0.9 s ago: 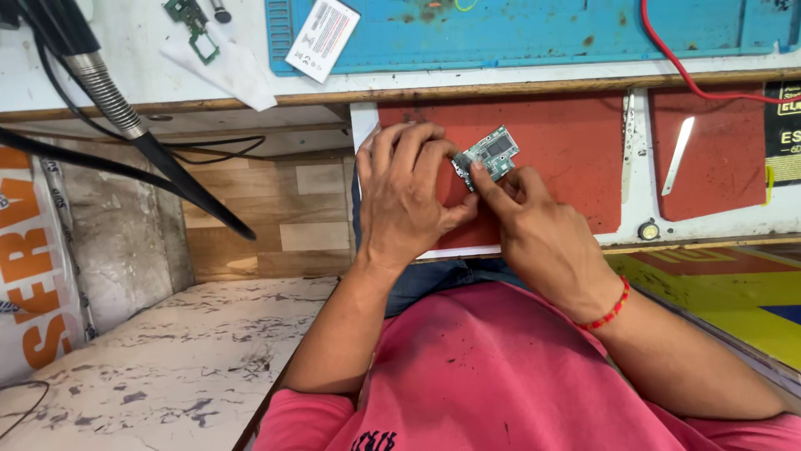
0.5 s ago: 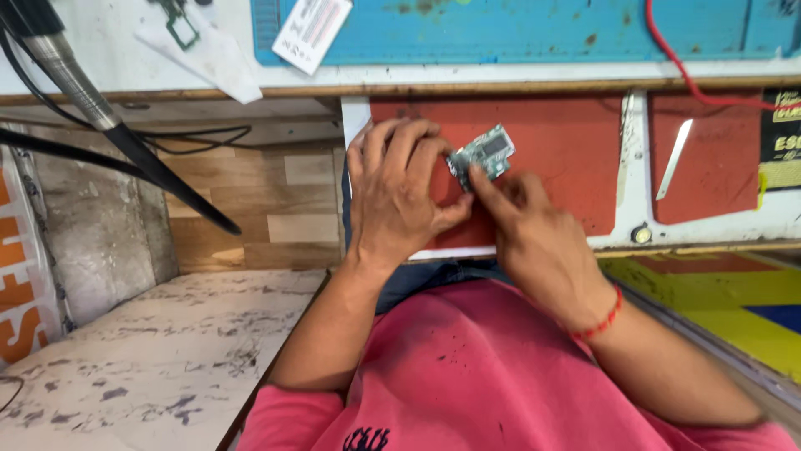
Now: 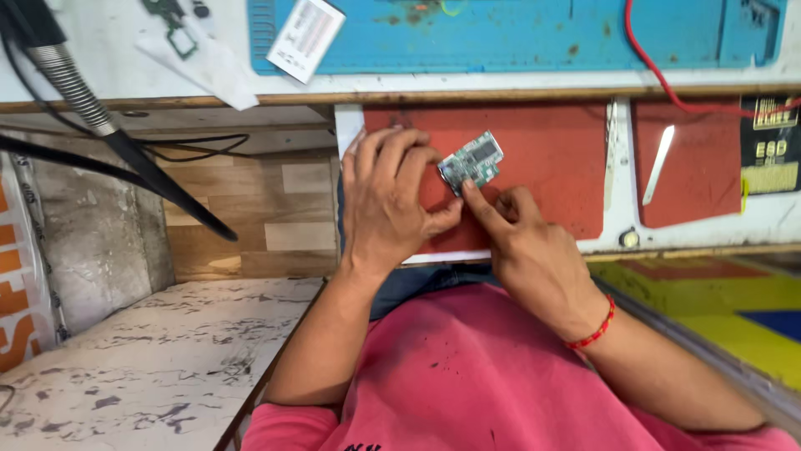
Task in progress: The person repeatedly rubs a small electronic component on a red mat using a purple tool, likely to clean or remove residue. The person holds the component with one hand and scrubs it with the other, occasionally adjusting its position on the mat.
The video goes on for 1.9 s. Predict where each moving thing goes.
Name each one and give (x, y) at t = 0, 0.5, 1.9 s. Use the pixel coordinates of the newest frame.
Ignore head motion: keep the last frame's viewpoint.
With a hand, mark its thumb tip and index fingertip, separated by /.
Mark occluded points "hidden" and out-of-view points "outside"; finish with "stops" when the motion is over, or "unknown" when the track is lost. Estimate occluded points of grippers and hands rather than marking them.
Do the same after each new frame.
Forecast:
right hand: (499, 222)/(462, 169) (517, 208)/(481, 163) (517, 179)/(485, 138)

